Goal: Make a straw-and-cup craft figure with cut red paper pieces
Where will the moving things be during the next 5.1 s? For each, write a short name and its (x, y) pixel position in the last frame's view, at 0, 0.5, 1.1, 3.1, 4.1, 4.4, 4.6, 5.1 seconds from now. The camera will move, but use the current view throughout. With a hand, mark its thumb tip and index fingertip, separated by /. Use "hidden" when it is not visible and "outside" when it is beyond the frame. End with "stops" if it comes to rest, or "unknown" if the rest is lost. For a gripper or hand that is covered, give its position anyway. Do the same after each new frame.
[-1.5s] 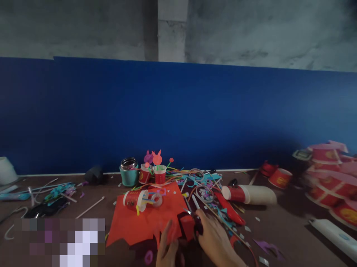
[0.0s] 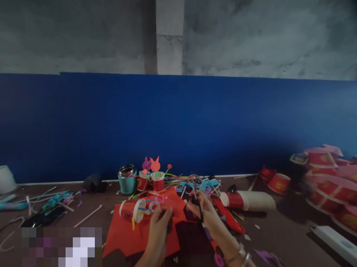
black-handled scissors: (198, 203) (176, 225) stops
small red paper piece: (178, 212) (169, 216) (171, 219) hidden (171, 219) stops
left hand: (173, 208)/(168, 215) (167, 206)/(162, 206) (171, 212)/(166, 209) unknown
right hand: (187, 207)/(190, 201) (170, 226)/(167, 224) (173, 227)/(169, 224) (172, 228)/(170, 223) (171, 229)/(170, 231) (170, 232)/(170, 231) (170, 230)/(169, 228) (172, 228)/(170, 227)

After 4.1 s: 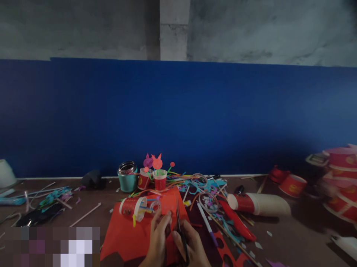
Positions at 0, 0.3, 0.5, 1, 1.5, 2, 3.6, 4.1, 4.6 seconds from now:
black-handled scissors: (181, 231) (179, 229) (180, 231) (181, 229) (180, 229) (179, 229) (196, 219) (182, 226) (183, 227)
small red paper piece: (174, 222) (173, 221) (174, 221) (175, 221) (174, 220) (172, 220) (181, 218) (170, 214) (175, 218)
left hand: (170, 213)/(166, 211) (169, 211)/(165, 210) (173, 214)/(171, 213) (173, 214)/(172, 214) (169, 213)/(164, 211) (168, 212)/(163, 208) (183, 220)/(181, 226) (165, 207)/(164, 209) (173, 211)/(172, 219)
right hand: (174, 235)/(173, 236) (173, 238)/(172, 236) (172, 236)/(171, 232) (175, 233)/(173, 230) (173, 234)/(173, 233) (171, 236)/(173, 235) (184, 216)/(188, 210) (174, 229)/(177, 230) (175, 231)/(175, 229)

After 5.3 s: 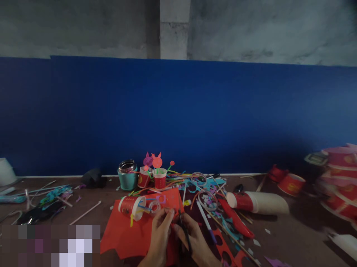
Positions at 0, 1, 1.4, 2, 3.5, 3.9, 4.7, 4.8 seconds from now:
left hand: (175, 211)/(174, 216) (174, 209)/(173, 218) (173, 208)/(172, 215) (171, 209)/(169, 209) (174, 212)/(169, 208) (172, 211)/(168, 207) (171, 210)/(171, 213) (170, 210)/(170, 214)
right hand: (175, 229)/(173, 224) (174, 227)/(176, 227) (173, 228)/(177, 230) (172, 230)/(176, 231) (172, 228)/(176, 229) (172, 226)/(179, 232) (172, 226)/(176, 229) (172, 225)/(176, 229)

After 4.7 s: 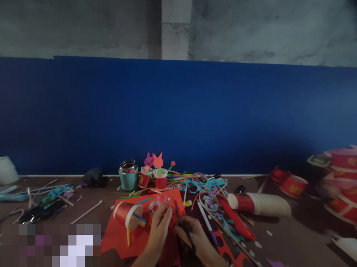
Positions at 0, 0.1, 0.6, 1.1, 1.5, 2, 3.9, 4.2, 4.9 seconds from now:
right hand: (173, 226)/(177, 229) (173, 226)/(177, 230) (173, 226)/(178, 230) (174, 227)/(178, 229) (175, 226)/(178, 229) (174, 226)/(179, 231) (175, 228)/(177, 211) stops

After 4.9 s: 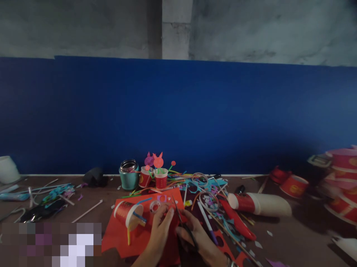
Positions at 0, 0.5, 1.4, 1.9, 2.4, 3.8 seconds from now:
left hand: (174, 209)/(175, 212) (175, 209)/(176, 215) (174, 209)/(175, 214) (171, 211)/(169, 206) (171, 210)/(168, 208) (169, 210)/(168, 210)
right hand: (177, 227)/(177, 212) (177, 227)/(176, 213) (177, 226)/(178, 212) (177, 226)/(177, 216) (174, 228)/(176, 222) (176, 228)/(177, 221)

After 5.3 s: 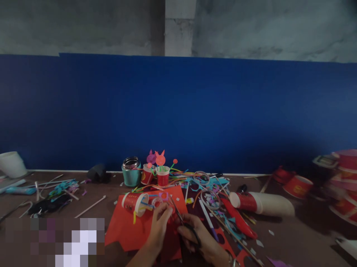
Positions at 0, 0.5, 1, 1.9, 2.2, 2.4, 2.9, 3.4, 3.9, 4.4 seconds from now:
black-handled scissors: (184, 223) (188, 217) (199, 213) (187, 218) (184, 223) stops
left hand: (172, 207)/(169, 216) (177, 207)/(176, 218) (175, 208)/(174, 215) (172, 204)/(171, 206) (173, 205)/(170, 210) (176, 205)/(174, 213) (176, 206)/(174, 210) (176, 206)/(175, 212) (177, 206)/(175, 216) (175, 206)/(174, 212)
right hand: (177, 227)/(178, 222) (179, 217)/(182, 223) (189, 207)/(194, 216) (177, 219)/(180, 221) (174, 225)/(178, 227) stops

